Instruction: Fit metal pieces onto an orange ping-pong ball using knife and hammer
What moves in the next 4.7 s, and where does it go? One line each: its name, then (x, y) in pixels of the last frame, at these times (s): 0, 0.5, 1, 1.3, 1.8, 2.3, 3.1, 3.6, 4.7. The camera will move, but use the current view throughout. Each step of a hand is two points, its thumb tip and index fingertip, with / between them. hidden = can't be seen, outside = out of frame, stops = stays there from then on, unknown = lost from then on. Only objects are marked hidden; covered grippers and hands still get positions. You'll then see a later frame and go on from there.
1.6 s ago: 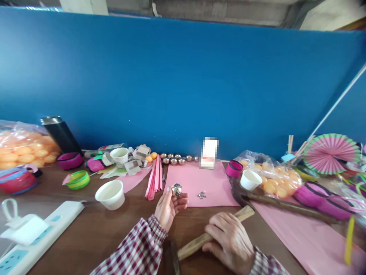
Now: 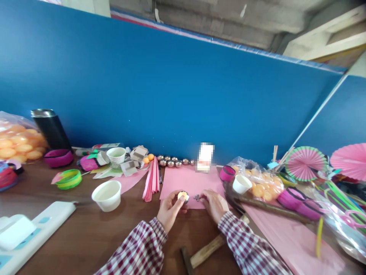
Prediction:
orange ping-pong ball studded with metal pieces: (183, 197) (184, 198) (188, 199) (189, 200) (190, 202) stops
small silver metal tack: hidden (200, 198) (198, 201) (196, 201) (195, 203) (193, 205) hidden hidden hidden
left hand: (184, 196)/(185, 193) (187, 200)/(186, 190) (190, 203)/(189, 191) (191, 204)/(189, 191) (193, 210)/(191, 195) stops
right hand: (203, 198)/(201, 200) (201, 198)/(200, 200) (200, 202)/(199, 205) (199, 203)/(196, 202) (196, 206)/(197, 207) (196, 207)/(195, 208) (195, 207)/(194, 209) (194, 208)/(195, 211) (194, 208)/(196, 207)

